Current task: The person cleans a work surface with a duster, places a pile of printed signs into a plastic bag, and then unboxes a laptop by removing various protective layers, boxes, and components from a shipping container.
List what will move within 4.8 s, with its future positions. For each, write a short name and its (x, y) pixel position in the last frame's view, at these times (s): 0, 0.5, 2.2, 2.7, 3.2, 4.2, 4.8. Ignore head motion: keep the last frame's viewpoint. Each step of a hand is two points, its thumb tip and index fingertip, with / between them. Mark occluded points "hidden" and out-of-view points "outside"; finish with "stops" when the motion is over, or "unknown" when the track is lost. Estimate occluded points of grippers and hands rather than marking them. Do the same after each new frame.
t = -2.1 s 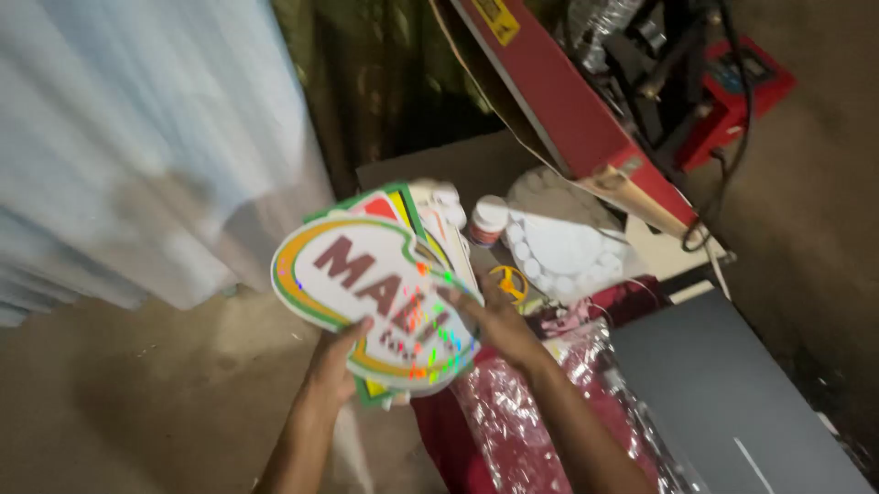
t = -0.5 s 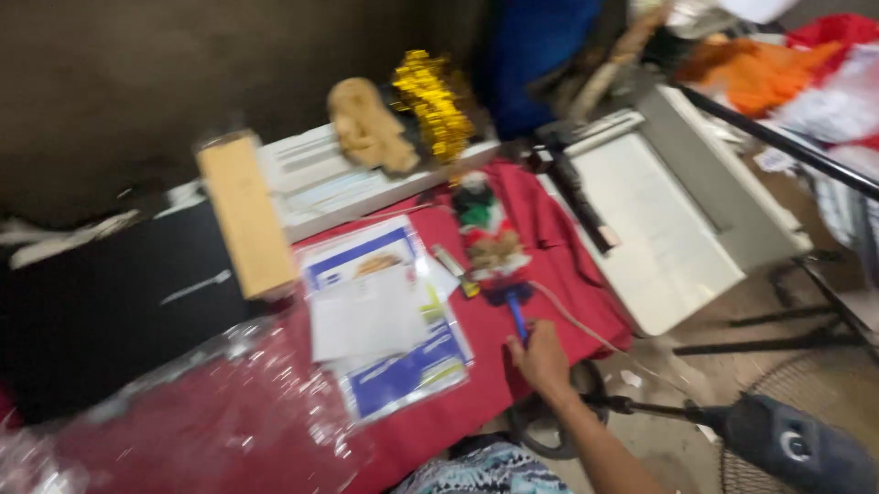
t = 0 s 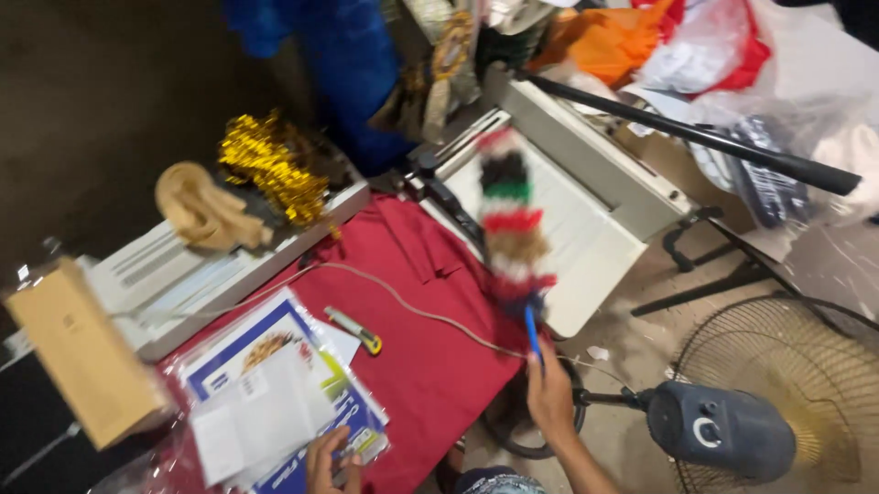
multicolored duster with blue handle: (514, 236) (577, 265) (732, 159) (550, 107) (466, 177) (518, 205) (565, 283)
left hand: (355, 452)/(343, 429) (377, 436)/(368, 416) unknown
right hand: (528, 358)/(528, 341) (579, 353)/(587, 329) (617, 206)/(647, 189) (556, 181)/(558, 157) (546, 199)/(533, 187) (571, 272)/(566, 258) (546, 373)/(547, 371)

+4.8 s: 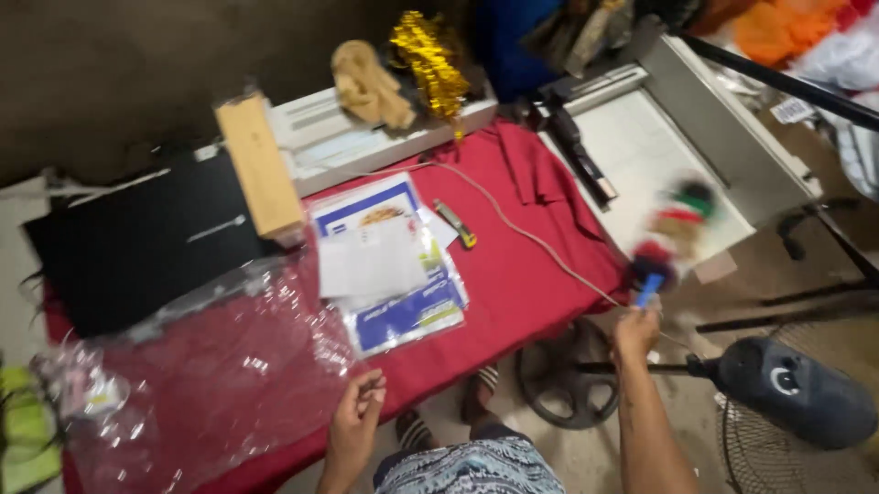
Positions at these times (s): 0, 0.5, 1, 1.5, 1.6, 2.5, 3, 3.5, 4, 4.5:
multicolored duster with blue handle: (673, 240) (505, 200) (514, 191) stops
blue and white laminating film packs: (385, 263) (385, 263) (385, 260) (380, 266) (379, 266) (399, 279) (449, 259) (631, 162) (657, 192) (654, 173)
left hand: (379, 389)/(378, 372) (330, 427)/(330, 409) (364, 322)/(335, 308) (361, 316)/(346, 309) (360, 314)/(345, 309) (346, 293)/(341, 298) (378, 245)/(405, 241) (618, 110)/(610, 98) (663, 148)/(656, 136) (677, 127)/(640, 127)
right hand: (631, 303)/(632, 304) (531, 282)/(534, 275) (440, 278)/(450, 279) (427, 269)/(425, 277) (425, 268)/(424, 275) (464, 268)/(452, 257) (544, 234)/(528, 225) (733, 152)/(717, 141) (738, 165)/(738, 154) (738, 128)/(753, 112)

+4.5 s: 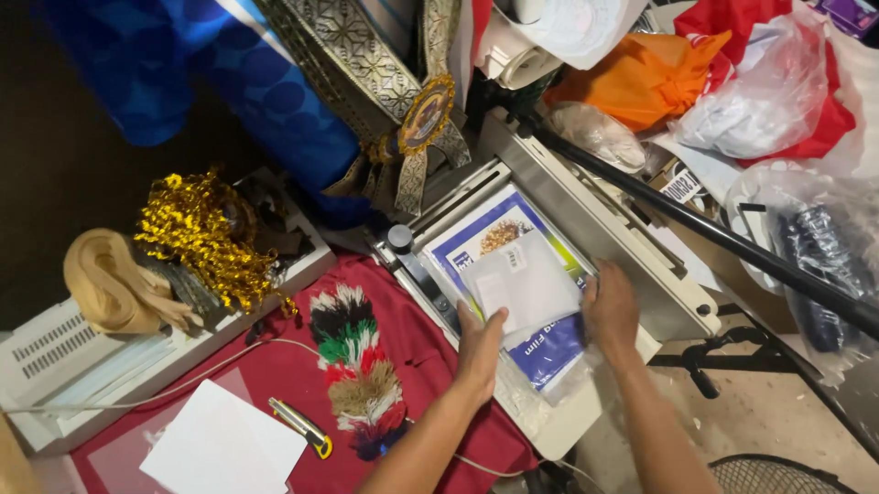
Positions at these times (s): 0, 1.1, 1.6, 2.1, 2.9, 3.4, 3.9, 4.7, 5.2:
blue and white laminating film packs: (519, 291) (549, 341) stops
white papers with translucent printed sheet: (220, 446) outside outside outside (386, 371) (528, 261) (527, 250) (516, 236) (516, 236)
yellow utility knife: (301, 427) (301, 427) (301, 427) (301, 427) (301, 427) (301, 427) (301, 427) (411, 363) (503, 212)
left hand: (502, 313)/(468, 298) outside outside outside outside/(299, 488) outside/(344, 493) (313, 483)/(293, 474) (417, 371)/(395, 338) (527, 243)/(515, 209)
right hand: (579, 282)/(590, 258) outside outside outside (414, 427)/(412, 378) (550, 263)/(555, 256) (525, 269)/(527, 251) outside/(415, 491) unknown

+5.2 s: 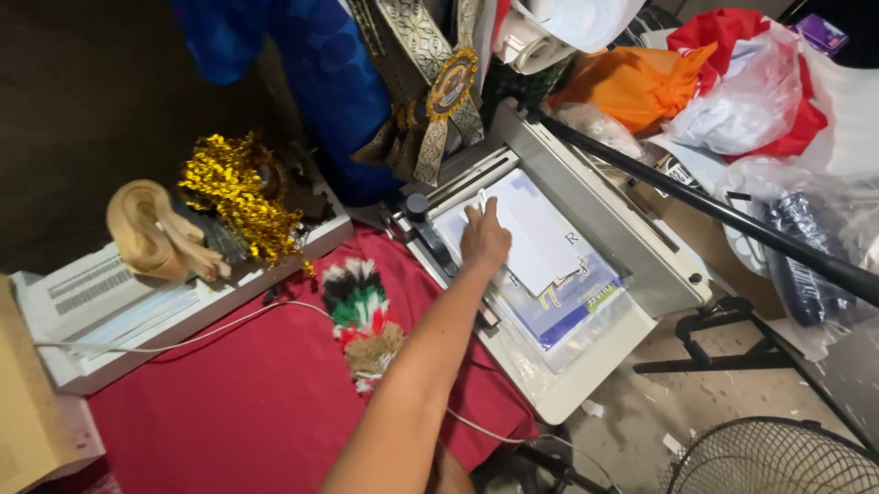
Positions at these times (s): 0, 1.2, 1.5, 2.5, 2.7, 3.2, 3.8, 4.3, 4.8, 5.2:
multicolored duster with blue handle: hidden (309, 396) (209, 429) (227, 424) stops
yellow utility knife: (482, 203) (377, 237) stops
left hand: (503, 229)/(492, 197) outside outside outside outside outside outside outside outside outside

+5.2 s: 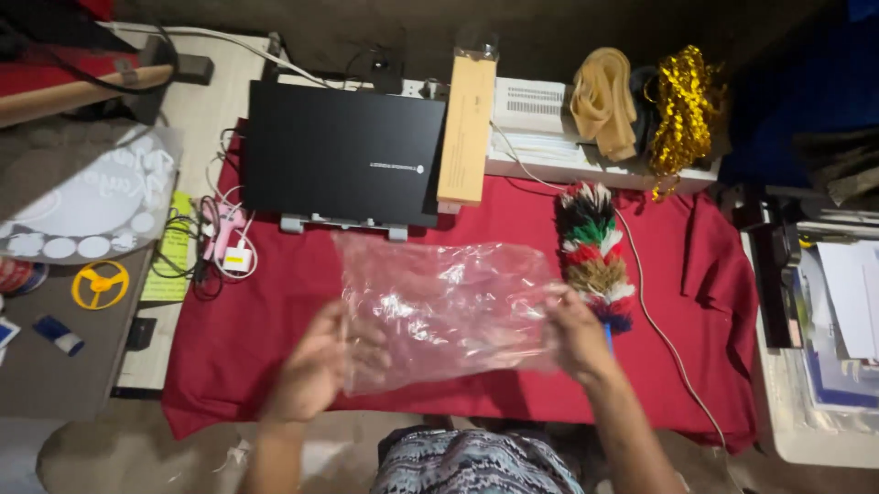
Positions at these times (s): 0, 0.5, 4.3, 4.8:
stack of printed MALI signs: outside outside outside (170, 419)
clear plastic bag: (450, 310) (467, 277) (479, 270) (479, 270)
left hand: (345, 339)/(359, 305) (328, 345)/(336, 341) outside outside
right hand: (549, 299)/(544, 294) (581, 254)/(589, 247) (380, 343)/(371, 329) (132, 377)/(146, 354)

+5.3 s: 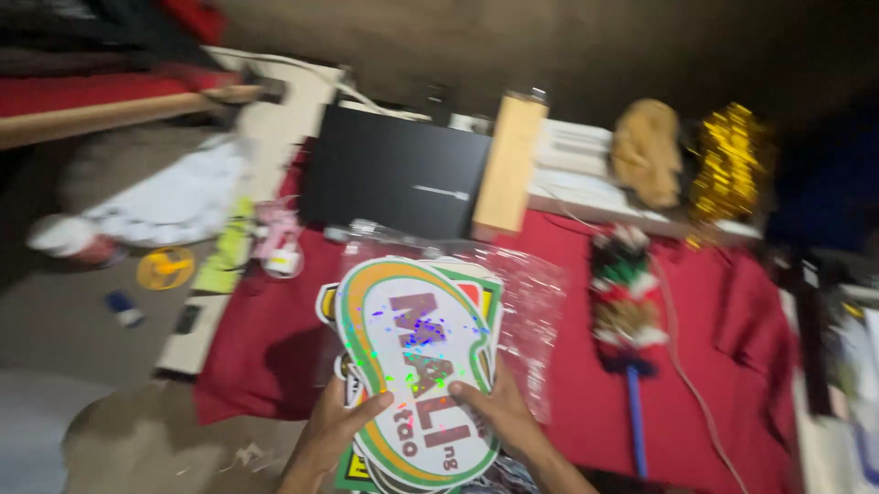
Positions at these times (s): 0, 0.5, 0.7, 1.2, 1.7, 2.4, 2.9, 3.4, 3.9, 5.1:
stack of printed MALI signs: (416, 368) (543, 331) (585, 335) (601, 338) (705, 368) (660, 375) (544, 402) (522, 411) (516, 384) (480, 356)
clear plastic bag: (515, 309) (515, 309) (515, 309) (515, 309) (486, 327) (457, 324) (432, 324) (411, 336) (393, 333) (520, 362)
left hand: (387, 399)/(377, 366) (519, 382)/(505, 351) (586, 394)/(571, 363) (620, 424)/(610, 412) (605, 387)/(598, 365) (531, 353)/(517, 331) (493, 369)/(487, 347) (452, 398)/(470, 353) (448, 430)/(465, 369) outside/(650, 433)
right hand: (453, 388)/(464, 348) (649, 441)/(591, 386) (675, 417)/(627, 378) (666, 422)/(633, 392) (740, 446)/(704, 409) (708, 434)/(681, 403) (610, 423)/(586, 416) (587, 413)/(565, 412) (570, 408)/(554, 403) (531, 375)/(523, 385)

